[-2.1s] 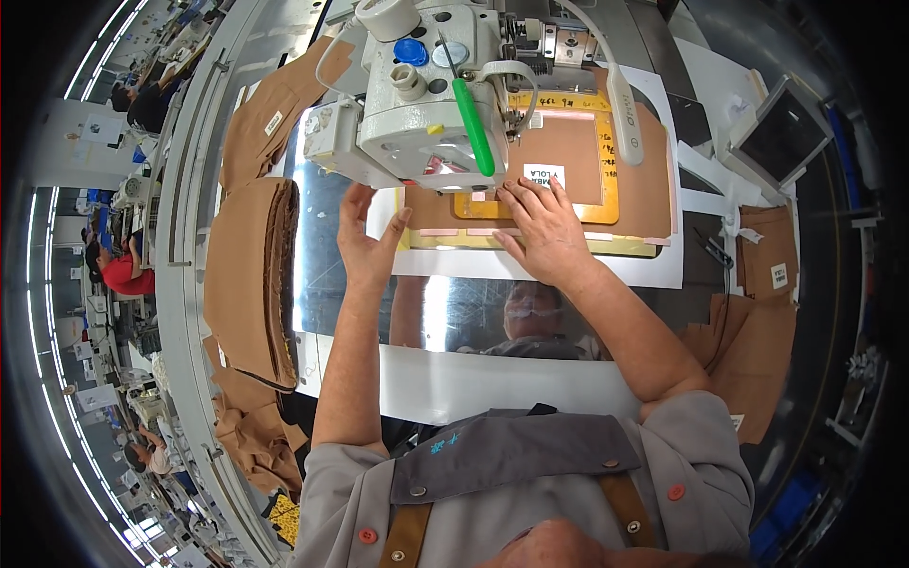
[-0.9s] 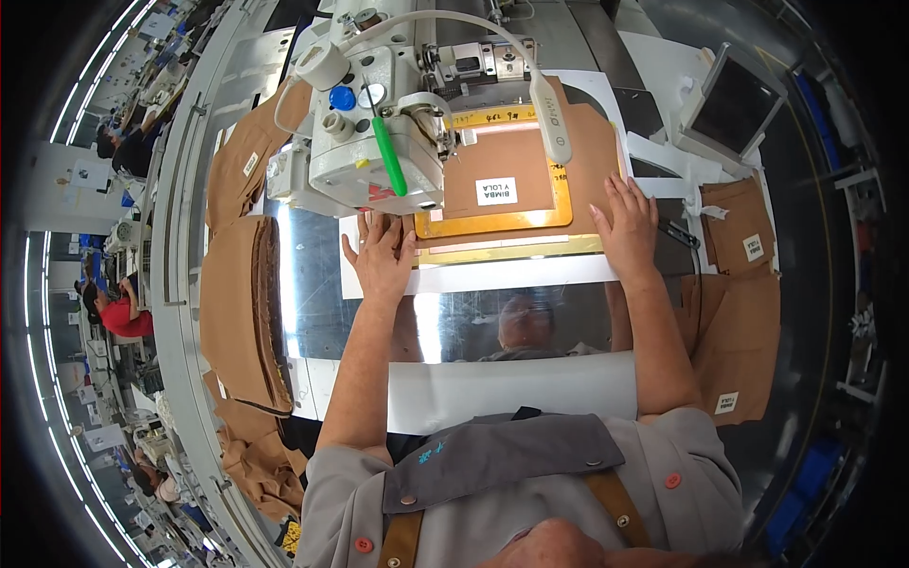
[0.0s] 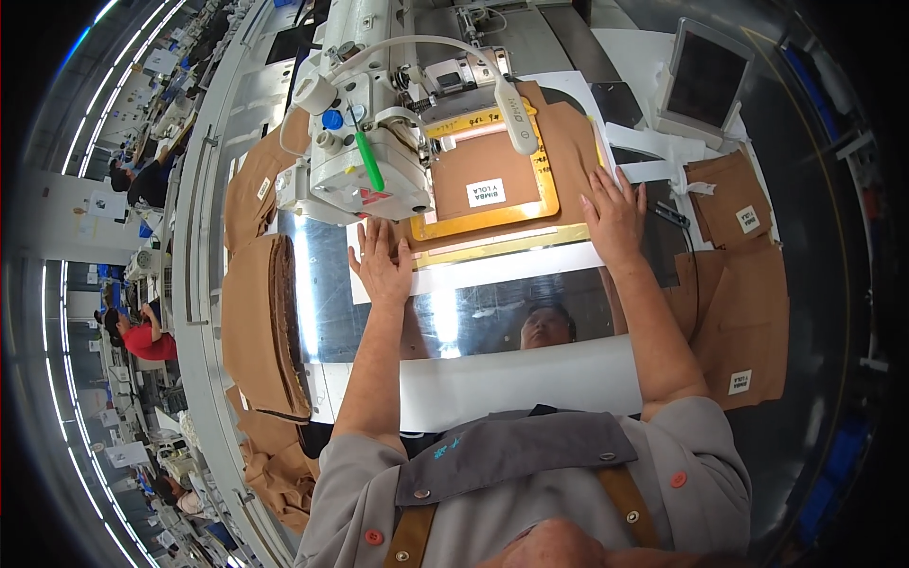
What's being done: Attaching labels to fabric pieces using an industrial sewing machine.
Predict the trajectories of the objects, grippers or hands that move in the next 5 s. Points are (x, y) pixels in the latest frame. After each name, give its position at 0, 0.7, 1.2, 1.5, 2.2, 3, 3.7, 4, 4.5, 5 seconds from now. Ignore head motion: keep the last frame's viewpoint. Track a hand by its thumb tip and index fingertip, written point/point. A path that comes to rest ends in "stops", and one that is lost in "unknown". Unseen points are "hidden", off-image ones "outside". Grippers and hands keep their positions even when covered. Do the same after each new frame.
brown fabric panel with labeled pocket: (486, 173) (504, 217) (468, 322) (472, 317) (534, 361) (553, 371) (530, 340) stops
corded pen-shaped thread burner: (670, 214) (670, 214) (670, 214) (670, 214) (661, 213) (495, 305) (643, 244) (673, 242) (673, 242) (680, 244)
left hand: (403, 245)/(386, 223) (409, 284)/(409, 282) (387, 334)/(362, 314) (517, 374)/(517, 327) (516, 396)/(527, 359) (505, 368)/(523, 344) (480, 346)/(462, 302) (476, 324)/(457, 277) (428, 290)/(420, 278) (467, 321)/(468, 305)
right hand: (585, 201)/(593, 178) (619, 233)/(627, 240) (577, 371)/(590, 362) (555, 374)/(559, 358) (668, 225)/(669, 210) (506, 307)/(505, 299) (637, 259)/(644, 239) (594, 375)/(610, 364) (587, 393)/(603, 387) (644, 247)/(647, 224)

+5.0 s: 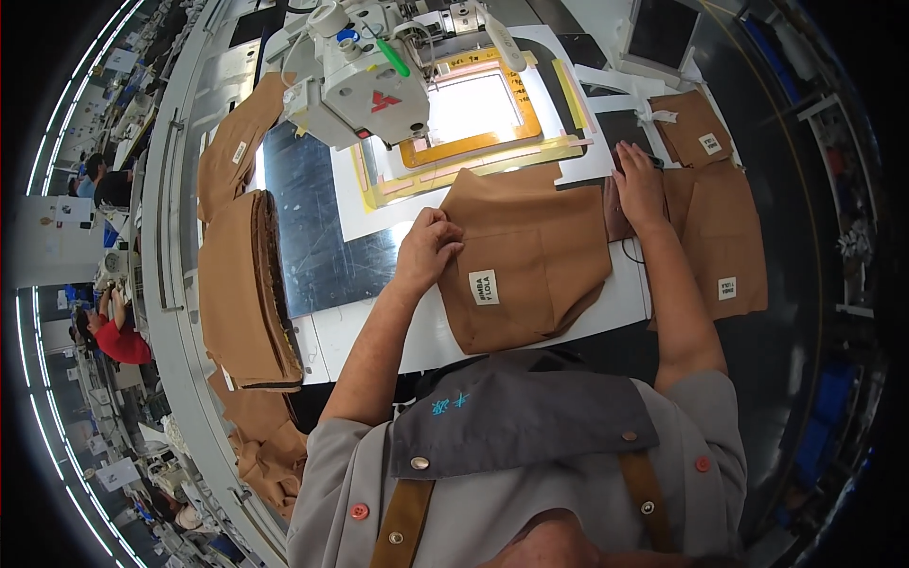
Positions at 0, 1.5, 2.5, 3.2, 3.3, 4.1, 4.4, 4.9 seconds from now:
brown fabric panel with labeled pocket: (524, 258) (521, 251) (519, 241) (513, 251) (513, 251) (515, 248) (526, 251) (751, 215)
corded pen-shaped thread burner: (649, 160) (488, 247) (478, 246) (563, 198) (576, 183) (626, 160) stops
left hand: (457, 248)/(458, 231) (458, 245)/(454, 243) (459, 247)/(455, 241) (378, 261)/(379, 269) (366, 274)/(366, 285) (465, 243)/(439, 201) (489, 237)/(484, 218) (791, 245)/(780, 201)
right hand: (616, 168)/(616, 147) (490, 256)/(497, 242) (477, 256)/(487, 248) (550, 204)/(560, 193) (570, 190)/(580, 179) (560, 312)/(576, 295) (593, 280)/(604, 278) (687, 262)/(653, 253)

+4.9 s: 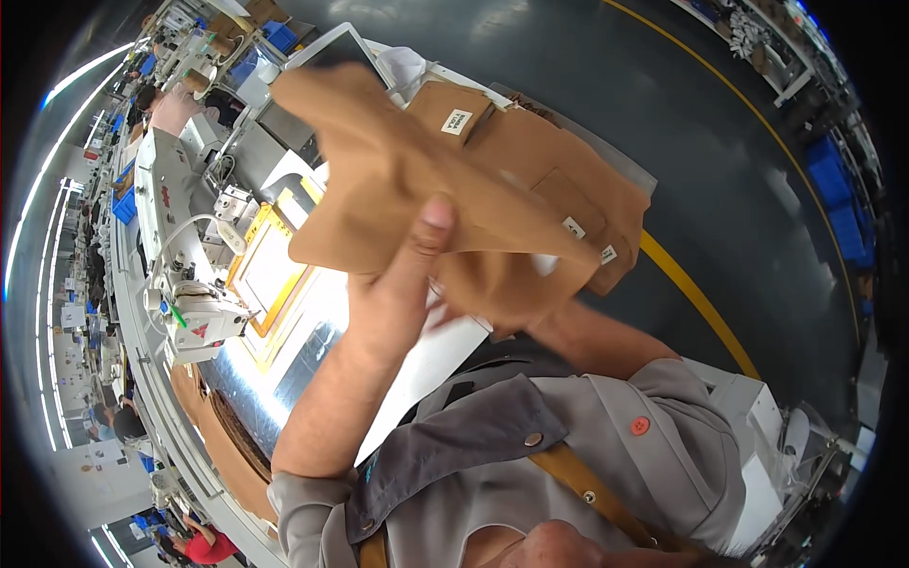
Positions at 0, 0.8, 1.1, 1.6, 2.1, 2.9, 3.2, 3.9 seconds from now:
brown fabric panel with labeled pocket: (433, 199) (529, 224) (508, 211) stops
left hand: (433, 212)/(417, 168) (467, 340)/(447, 319) (380, 375)/(366, 362) (359, 397)/(350, 389) (346, 374)/(339, 362) (347, 371)/(342, 360) (348, 367)/(343, 356) (346, 362)/(342, 351)
right hand: (456, 274)/(439, 281) (614, 152)/(619, 150) (544, 125)/(555, 117) (375, 182)/(378, 172) (376, 177)/(379, 176) (375, 182)/(374, 181) (365, 187)/(355, 183) (372, 182)/(365, 174)

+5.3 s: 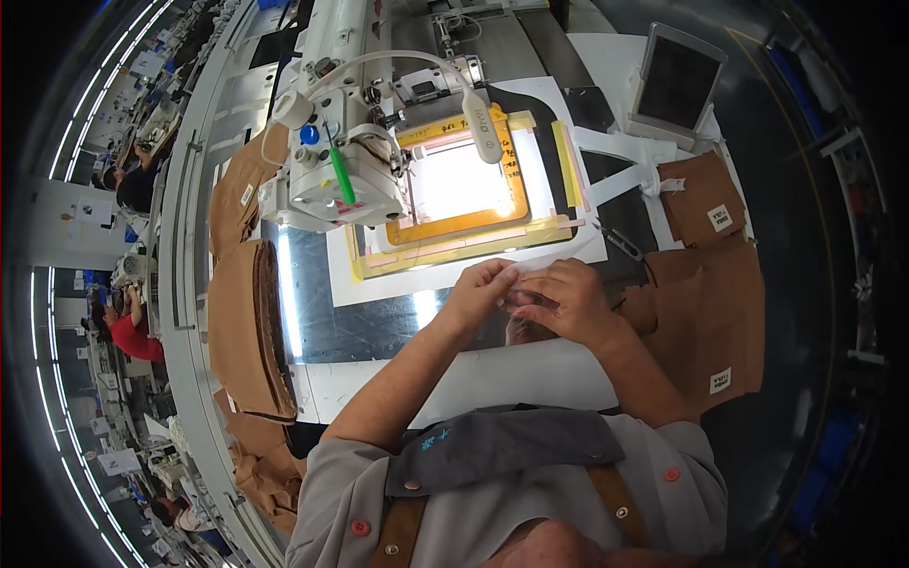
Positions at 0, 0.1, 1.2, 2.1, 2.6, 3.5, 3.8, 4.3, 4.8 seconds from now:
white backing strip: (543, 261) (523, 264) (449, 265) (465, 253) (470, 249) (479, 249) (481, 234) (489, 215) (484, 222)
left hand: (515, 272)/(523, 274) (495, 283)/(504, 285) (415, 292)/(410, 267) (417, 260)/(410, 252) (461, 295)/(433, 245) (467, 281)/(435, 229) (472, 273)/(438, 230) (457, 258)/(425, 223) (258, 274)/(254, 276)
right hand: (520, 306)/(525, 290) (507, 307)/(512, 286) (492, 277)/(493, 276) (508, 244)/(512, 224) (489, 284)/(497, 237) (494, 264)/(511, 217) (504, 256)/(520, 213) (521, 235)/(551, 202) (532, 232)/(562, 195)

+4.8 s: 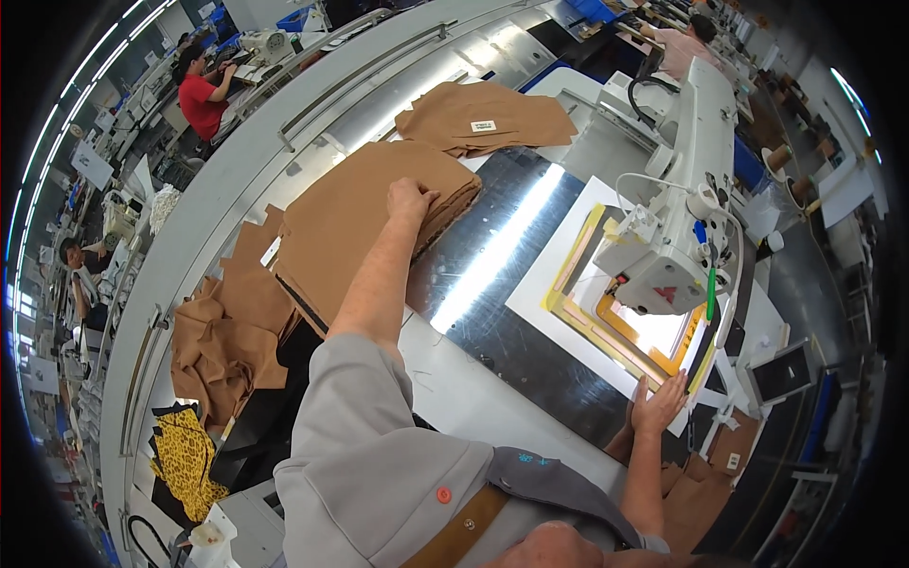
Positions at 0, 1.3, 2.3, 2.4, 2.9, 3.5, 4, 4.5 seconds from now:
plain brown fabric panel: (362, 220) (528, 354) (581, 424) (581, 425) (556, 412) (559, 411) (573, 420) (584, 404)
left hand: (431, 191)/(423, 187) (548, 422)/(551, 419) (563, 430)/(592, 417) (570, 433)/(591, 422) (437, 398)/(444, 393) (548, 341)/(556, 321) (550, 342)/(548, 332) (568, 304)/(563, 299)
right hand: (645, 379)/(677, 374) (636, 403)/(632, 394) (627, 414)/(640, 410) (626, 409)/(644, 403) (625, 410)/(643, 400) (629, 407)/(637, 408) (644, 398)/(648, 402) (658, 387)/(660, 395)

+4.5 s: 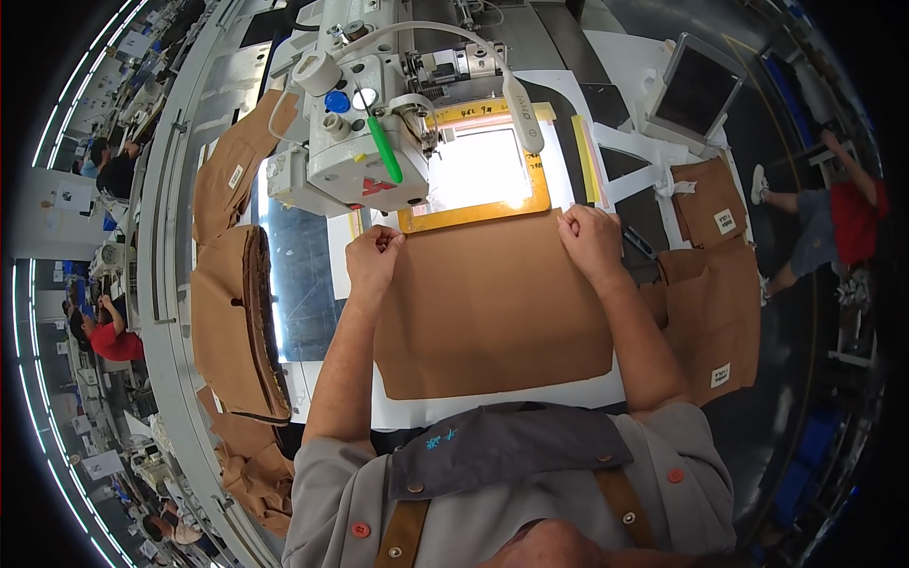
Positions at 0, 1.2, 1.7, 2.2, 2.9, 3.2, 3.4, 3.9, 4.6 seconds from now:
plain brown fabric panel: (491, 305) (486, 184) (495, 176) (488, 176) (477, 172) (481, 171) (480, 175) stops
left hand: (399, 237)/(394, 235) (385, 228)/(374, 208) (405, 276)/(377, 237) (407, 274)/(387, 235) (404, 281)/(375, 243) (412, 281)/(382, 240) (415, 276)/(382, 237) (416, 272)/(381, 235) (415, 271)/(391, 237)
right hand: (561, 222)/(569, 227) (534, 72)/(541, 73) (569, 240)/(582, 196) (567, 248)/(584, 212) (567, 125)/(586, 104) (579, 108)/(589, 80) (582, 167)/(582, 133) (584, 239)/(591, 205) (574, 248)/(575, 214)

